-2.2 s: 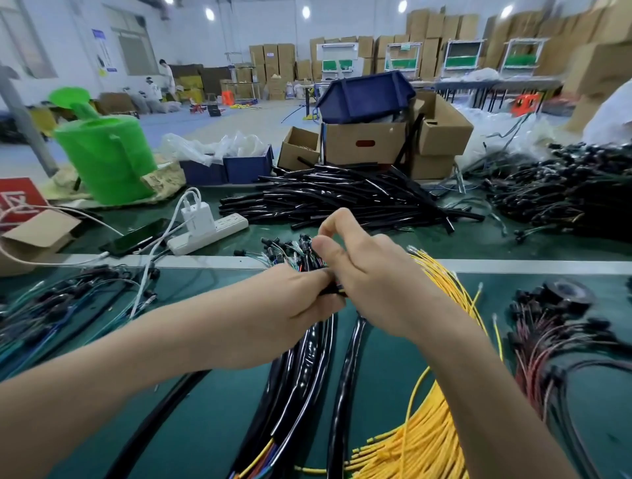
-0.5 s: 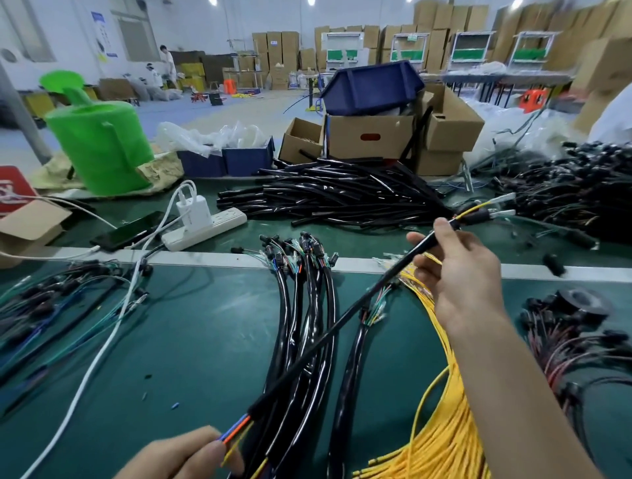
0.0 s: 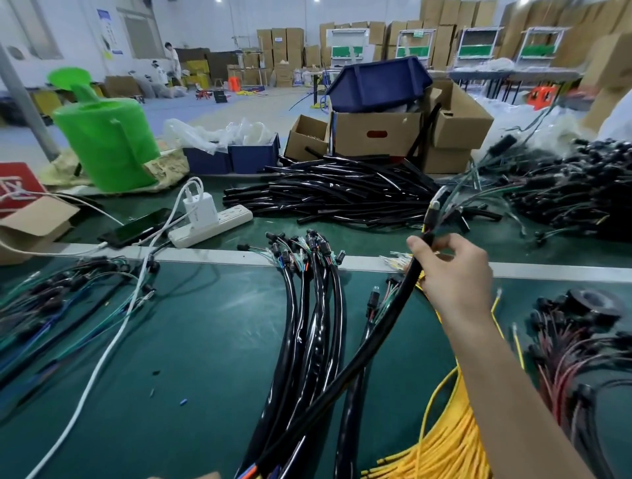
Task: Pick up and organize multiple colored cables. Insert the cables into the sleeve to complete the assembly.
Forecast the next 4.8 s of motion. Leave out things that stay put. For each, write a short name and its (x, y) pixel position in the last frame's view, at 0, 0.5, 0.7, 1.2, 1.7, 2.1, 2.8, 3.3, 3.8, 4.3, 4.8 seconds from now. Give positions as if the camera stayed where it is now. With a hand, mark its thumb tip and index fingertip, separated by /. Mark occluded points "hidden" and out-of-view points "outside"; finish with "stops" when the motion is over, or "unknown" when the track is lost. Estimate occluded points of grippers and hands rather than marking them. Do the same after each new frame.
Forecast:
black sleeved wire harness: hidden hidden hidden (333, 370) (320, 369) (345, 351) stops
blue and green wire set: hidden hidden hidden hidden outside outside (255, 288) (291, 327) (322, 324) (333, 327) (334, 338)

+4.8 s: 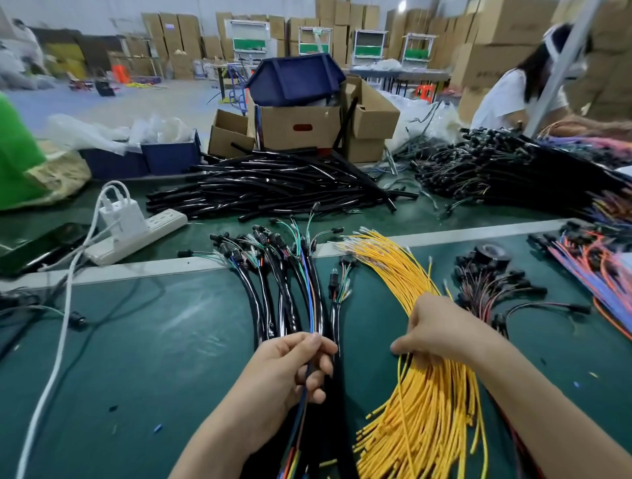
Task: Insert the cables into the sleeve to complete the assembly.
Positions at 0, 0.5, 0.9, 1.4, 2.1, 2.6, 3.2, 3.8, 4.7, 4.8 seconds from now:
single yellow wire: hidden (398, 340) (409, 320) (334, 273) (326, 285) (323, 287) stops
red and black wire pair: hidden hidden hidden hidden hidden (482, 348) (456, 263) (416, 203) (444, 329) (473, 339)
left hand: (324, 339)/(339, 353) (324, 338)/(341, 353) (329, 346)/(345, 349) (325, 343)/(343, 343) (316, 353)/(334, 352) (319, 352)/(336, 351) (319, 344)/(334, 348) stops
right hand: (390, 349)/(414, 362) (383, 364)/(384, 359) (399, 329)/(406, 312) (333, 266)/(341, 253) (348, 279)/(334, 261) (446, 277)/(462, 273) (471, 151)/(480, 142) (462, 88)/(457, 94) (425, 287)/(435, 288) (449, 279)/(458, 287)

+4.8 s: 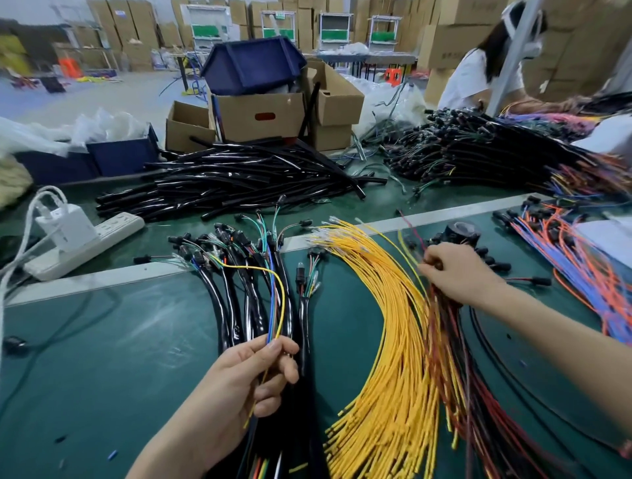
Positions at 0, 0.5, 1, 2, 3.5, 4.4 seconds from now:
red and black wire pair: (444, 321) (474, 289) (446, 285) (396, 276) (283, 295) (292, 290)
left hand: (284, 347)/(297, 355) (283, 347)/(298, 355) (287, 347)/(302, 353) (285, 346)/(300, 353) (285, 333)/(314, 339) (284, 345)/(309, 345)
right hand: (418, 264)/(428, 272) (471, 167)/(469, 187) unknown

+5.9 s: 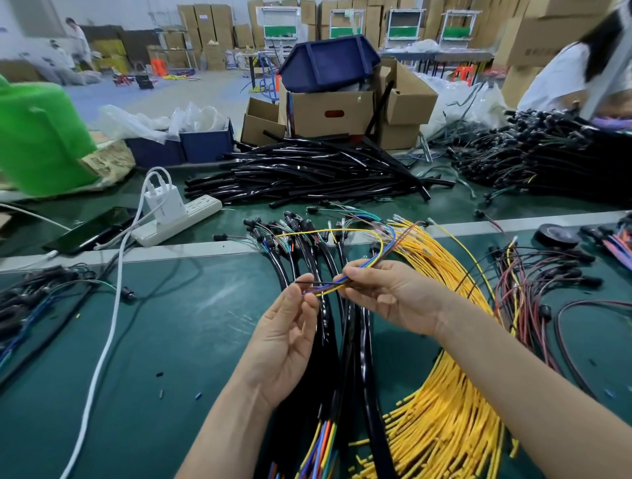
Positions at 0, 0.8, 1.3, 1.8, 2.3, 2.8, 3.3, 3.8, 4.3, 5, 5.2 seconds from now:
blue and green wire set: (380, 252) (380, 251) (389, 250) (388, 253) (345, 253) (344, 253) (332, 246) (339, 245) (345, 243) (355, 248) (397, 261)
single yellow wire: (378, 237) (375, 238) (375, 242) (373, 246) (353, 219) (353, 222) (336, 220) (338, 222) (344, 220) (353, 226) (383, 240)
red and black wire pair: (392, 245) (388, 249) (396, 251) (396, 255) (355, 238) (355, 238) (338, 243) (346, 236) (353, 236) (363, 241) (390, 274)
orange and blue wire pair: hidden hidden hidden hidden hidden hidden hidden outside outside (499, 124) (410, 48)
left hand: (302, 297)/(312, 278) (294, 286)/(310, 283) (307, 292)/(316, 280) (324, 307)/(325, 288) (302, 297)/(324, 303) (316, 313)/(334, 327) (308, 309)/(329, 317) (305, 308)/(328, 319) (309, 307)/(334, 321) (327, 315)/(342, 327) (342, 318)/(357, 324)
right hand: (348, 273)/(342, 273) (341, 274)/(334, 273) (340, 285)/(337, 279) (332, 290)/(328, 286) (319, 297)/(323, 285) (315, 301)/(316, 293) (627, 259)/(625, 258) outside outside unknown

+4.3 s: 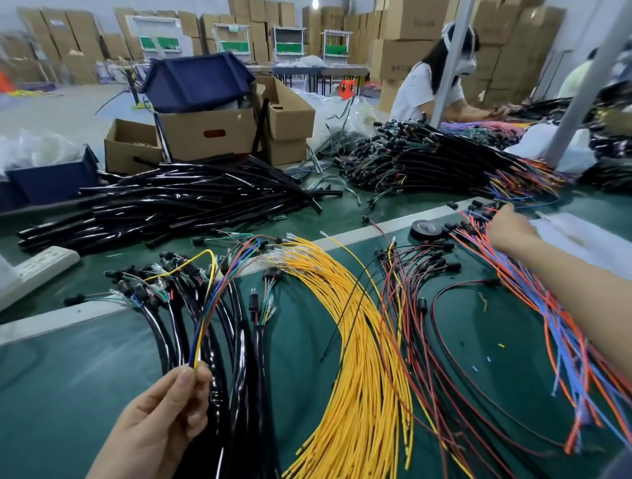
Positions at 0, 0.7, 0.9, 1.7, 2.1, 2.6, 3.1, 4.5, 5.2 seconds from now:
blue and green wire set: (219, 286) (227, 293) (275, 297) (269, 305) (260, 288) (266, 287) (269, 287) (287, 274) (289, 264)
single yellow wire: (213, 262) (220, 269) (257, 277) (258, 305) (225, 306) (246, 294) (246, 295) (261, 298) (259, 284)
red and black wire pair: (227, 277) (236, 283) (271, 312) (281, 325) (283, 302) (285, 277) (283, 278) (301, 265) (304, 258)
orange and blue wire pair: (533, 272) (344, 146) (237, 75) (265, 302) (259, 316) (289, 308) (291, 311) (317, 284) (317, 282)
black plastic sleeve: hidden hidden hidden hidden hidden hidden hidden (164, 236) (30, 159)
left hand: (187, 372)/(213, 385) (205, 379)/(222, 390) (222, 378)/(242, 379) (230, 372)/(239, 370) (230, 370)/(246, 368) (218, 370)/(229, 383) (216, 374)/(210, 351) (160, 245)/(147, 241) outside

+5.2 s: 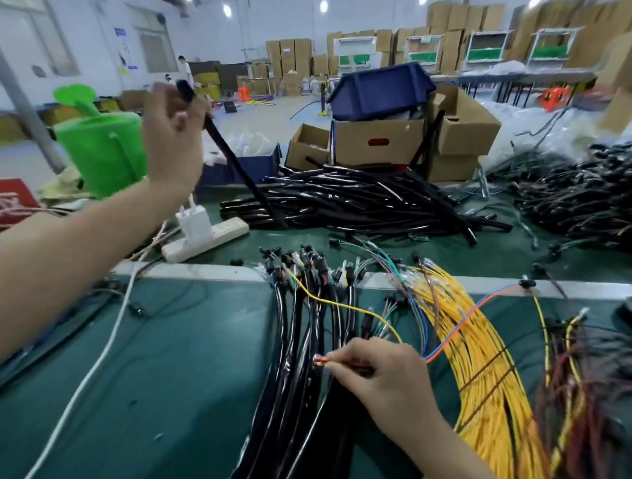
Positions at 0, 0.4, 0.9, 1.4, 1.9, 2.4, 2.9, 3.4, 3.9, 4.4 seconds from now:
blue and green wire set: (415, 306) (404, 323) (406, 325) (406, 329) (409, 324) (403, 319) (403, 319) (407, 322) (405, 320) (407, 326)
single yellow wire: (375, 316) (356, 325) (357, 330) (359, 331) (362, 331) (359, 323) (361, 323) (361, 325) stops
red and black wire pair: (436, 306) (427, 329) (427, 330) (428, 332) (431, 329) stops
orange and blue wire pair: (444, 341) (440, 365) (436, 374) (436, 374) (438, 370) (433, 369) (433, 368) (437, 367) stops
black plastic sleeve: (232, 158) (229, 372) (239, 399) (235, 400) (143, 410) (142, 412) (177, 437) (135, 422) (149, 478) outside
left hand: (202, 95)/(196, 100) (291, 344)/(301, 334) (306, 375)/(312, 373) (304, 377)/(313, 378) (316, 391)/(314, 409) (324, 394)/(307, 399) (312, 375)/(317, 404) (320, 389)/(327, 408) (323, 397)/(328, 394) (324, 399)/(327, 394)
right hand: (322, 369)/(327, 363) (335, 369)/(336, 365) (328, 379)/(329, 374) (326, 385)/(325, 383) (326, 391)/(326, 387) (326, 387)/(325, 388) (323, 389)/(322, 389) (332, 393)/(332, 394) (334, 398)/(335, 395) (333, 403)/(336, 401)

